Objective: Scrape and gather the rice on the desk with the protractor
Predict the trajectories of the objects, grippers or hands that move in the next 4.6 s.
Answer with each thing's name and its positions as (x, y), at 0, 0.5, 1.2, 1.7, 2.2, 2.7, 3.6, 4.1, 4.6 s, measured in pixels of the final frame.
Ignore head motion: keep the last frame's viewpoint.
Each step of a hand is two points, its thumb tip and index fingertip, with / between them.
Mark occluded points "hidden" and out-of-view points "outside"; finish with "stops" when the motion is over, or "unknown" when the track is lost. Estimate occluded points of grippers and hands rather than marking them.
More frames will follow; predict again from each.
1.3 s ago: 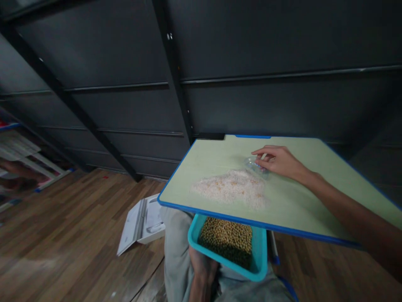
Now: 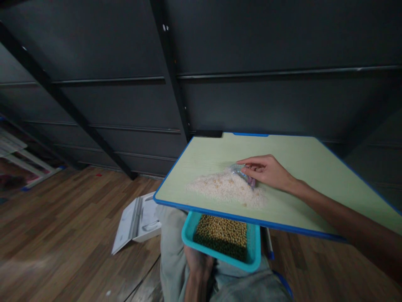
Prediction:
clear plastic protractor: (242, 174) (239, 177) (234, 194) (229, 200) (227, 206) (228, 197) (231, 177) (232, 172) (214, 164)
pile of white rice: (229, 187) (227, 188) (221, 187) (216, 186) (217, 185) (217, 185) (222, 187) (225, 187) (230, 183)
right hand: (242, 171)/(236, 167) (241, 171)/(234, 165) (236, 189)/(221, 184) (234, 196)/(218, 188) (232, 204)/(216, 197) (234, 197)/(219, 189) (240, 177)/(228, 170) (239, 172)/(229, 164) (213, 158)/(210, 160)

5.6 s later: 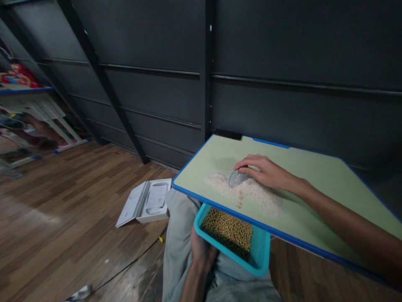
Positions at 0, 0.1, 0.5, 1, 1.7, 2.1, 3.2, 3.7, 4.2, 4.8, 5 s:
clear plastic protractor: (238, 177) (238, 174) (240, 183) (239, 187) (237, 194) (234, 198) (241, 180) (241, 179) (237, 186) (234, 196) (233, 200)
pile of white rice: (244, 191) (243, 191) (236, 187) (235, 186) (235, 182) (236, 181) (236, 188) (236, 188) (233, 185) (234, 181) (234, 181)
right hand: (240, 170)/(234, 171) (242, 169)/(235, 168) (245, 180)/(237, 176) (243, 186)/(234, 180) (240, 190)/(232, 185) (238, 195)/(229, 188) (247, 178)/(239, 174) (245, 177)/(237, 173) (242, 182)/(234, 178) (237, 193)/(229, 189) (237, 196)/(228, 191)

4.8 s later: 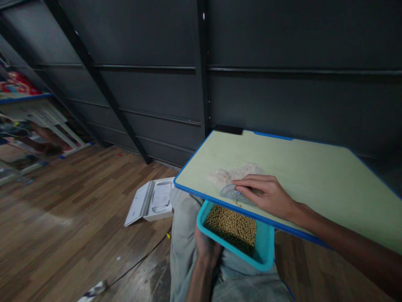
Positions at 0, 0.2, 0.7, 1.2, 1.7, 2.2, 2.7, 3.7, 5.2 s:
clear plastic protractor: (236, 193) (235, 197) (238, 187) (250, 169) (243, 177) (242, 184) (240, 191) (245, 178) (241, 182)
pile of white rice: (236, 177) (236, 177) (236, 177) (236, 177) (240, 186) (237, 182) (237, 178) (243, 185) (238, 182)
right hand: (240, 190)/(231, 186) (239, 192)/(231, 188) (242, 184)/(234, 180) (253, 165)/(247, 162) (248, 174)/(240, 171) (246, 180)/(240, 178) (245, 187)/(238, 185) (251, 174)/(244, 172) (245, 177)/(238, 173)

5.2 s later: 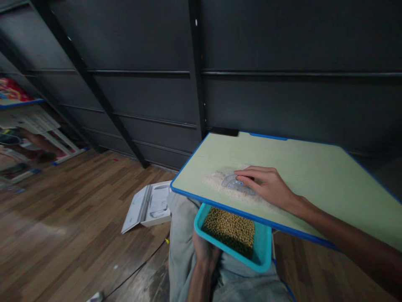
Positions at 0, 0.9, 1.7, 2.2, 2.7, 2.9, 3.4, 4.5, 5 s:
clear plastic protractor: (237, 184) (233, 197) (233, 201) (238, 182) (245, 169) (243, 175) (238, 185) (243, 176) (240, 182)
right hand: (241, 179)/(234, 176) (236, 193)/(227, 188) (237, 196)/(228, 194) (243, 180)/(233, 178) (250, 167)/(242, 165) (246, 172)/(239, 170) (242, 182)/(233, 180) (247, 170)/(241, 169) (243, 175)/(236, 174)

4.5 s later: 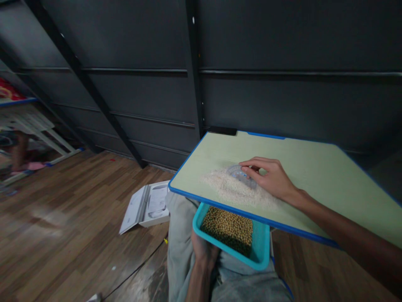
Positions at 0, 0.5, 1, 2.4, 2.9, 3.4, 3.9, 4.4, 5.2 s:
clear plastic protractor: (241, 174) (238, 181) (236, 185) (232, 192) (231, 195) (230, 197) (230, 194) (235, 191) (238, 180)
pile of white rice: (239, 187) (236, 187) (233, 184) (230, 178) (230, 177) (230, 177) (230, 177) (230, 177) (233, 182)
right hand: (245, 169)/(239, 168) (241, 174)/(234, 173) (239, 179)/(232, 177) (234, 188)/(226, 185) (233, 191)/(225, 189) (233, 194)/(224, 192) (233, 190)/(223, 186) (237, 185)/(230, 183) (242, 177)/(232, 174)

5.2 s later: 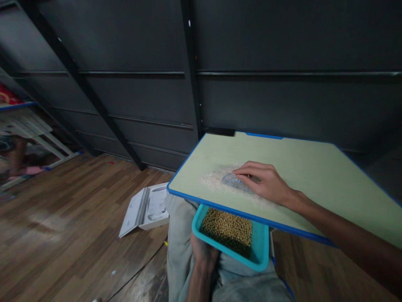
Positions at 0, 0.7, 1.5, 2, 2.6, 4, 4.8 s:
clear plastic protractor: (236, 181) (231, 175) (224, 179) (214, 187) (215, 200) (244, 170) (247, 174)
pile of white rice: (231, 183) (234, 186) (228, 187) (221, 180) (223, 179) (239, 185) (239, 186)
right hand: (240, 178)/(231, 175) (232, 170)/(227, 169) (230, 176)/(223, 174) (220, 187)/(211, 185) (221, 195)/(212, 195) (247, 164)/(241, 165) (246, 166)/(241, 167)

